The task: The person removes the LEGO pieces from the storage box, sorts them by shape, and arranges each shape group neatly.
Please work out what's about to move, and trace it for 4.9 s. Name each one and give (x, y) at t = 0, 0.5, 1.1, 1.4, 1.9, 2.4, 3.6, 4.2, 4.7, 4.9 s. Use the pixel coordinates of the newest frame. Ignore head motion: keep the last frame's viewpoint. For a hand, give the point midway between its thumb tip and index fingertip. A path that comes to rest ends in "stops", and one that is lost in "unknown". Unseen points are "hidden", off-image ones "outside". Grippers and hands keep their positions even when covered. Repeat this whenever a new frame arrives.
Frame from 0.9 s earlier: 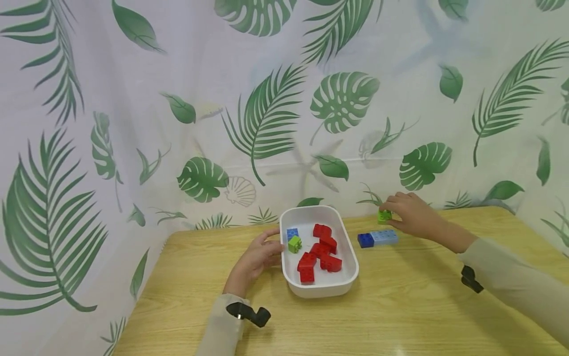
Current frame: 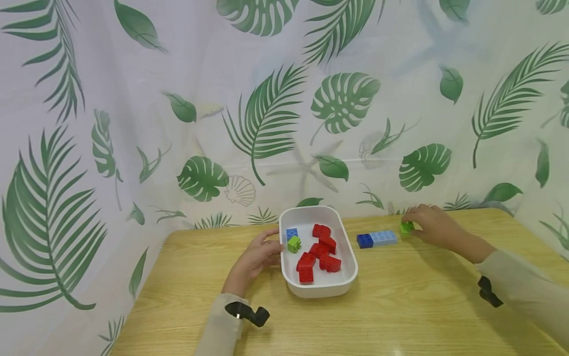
right hand: (404, 225) (402, 230) (399, 231) (399, 231) (398, 232) (392, 221) (321, 228) (307, 239) (302, 240) (301, 240)

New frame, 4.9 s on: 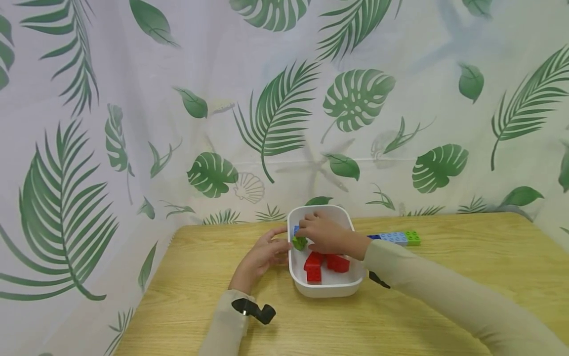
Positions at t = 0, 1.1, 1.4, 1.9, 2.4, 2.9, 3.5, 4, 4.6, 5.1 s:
lime green square brick: (300, 242) (305, 242) (308, 237) (336, 229) (379, 217) (410, 207) (432, 222) (429, 229) (428, 235) (427, 237)
right hand: (309, 239) (309, 238) (314, 233) (341, 228) (380, 215) (408, 207) (429, 220) (426, 226) (423, 231) (421, 233)

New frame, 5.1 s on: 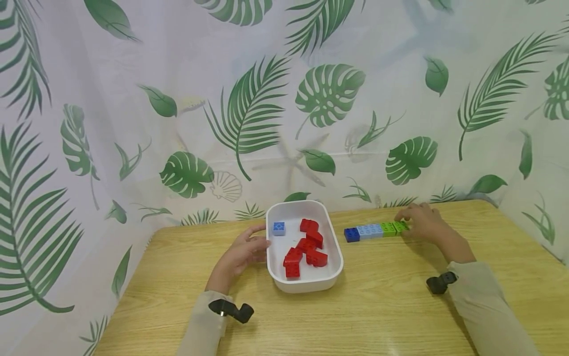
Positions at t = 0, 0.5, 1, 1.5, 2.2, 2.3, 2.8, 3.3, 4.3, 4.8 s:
right hand: (397, 224) (396, 221) (392, 209) (365, 199) (311, 209) (306, 212) (292, 222) (288, 223) (283, 224) (286, 229)

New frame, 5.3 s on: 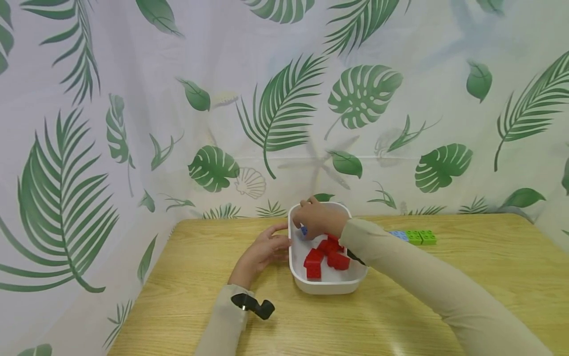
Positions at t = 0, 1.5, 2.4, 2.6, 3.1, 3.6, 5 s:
light blue square brick: (304, 229) (334, 208) (423, 209) (435, 216) (445, 229) (446, 235) (441, 236)
right hand: (310, 230) (343, 207) (427, 208) (438, 214) (447, 225) (446, 231) (442, 238)

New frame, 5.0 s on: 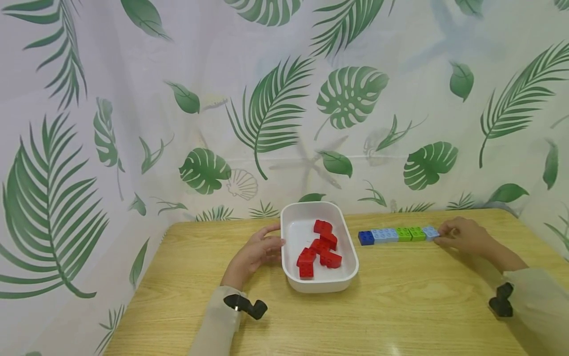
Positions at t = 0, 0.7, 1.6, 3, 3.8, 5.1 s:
right hand: (431, 234) (431, 230) (395, 196) (315, 255) (313, 259) (311, 260)

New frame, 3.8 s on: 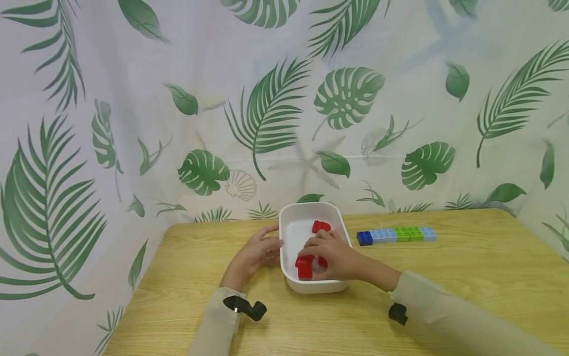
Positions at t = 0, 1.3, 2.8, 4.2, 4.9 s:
red square brick: (305, 270) (305, 268) (351, 228) (373, 254) (371, 255)
right hand: (312, 259) (309, 261) (352, 226) (372, 248) (371, 250)

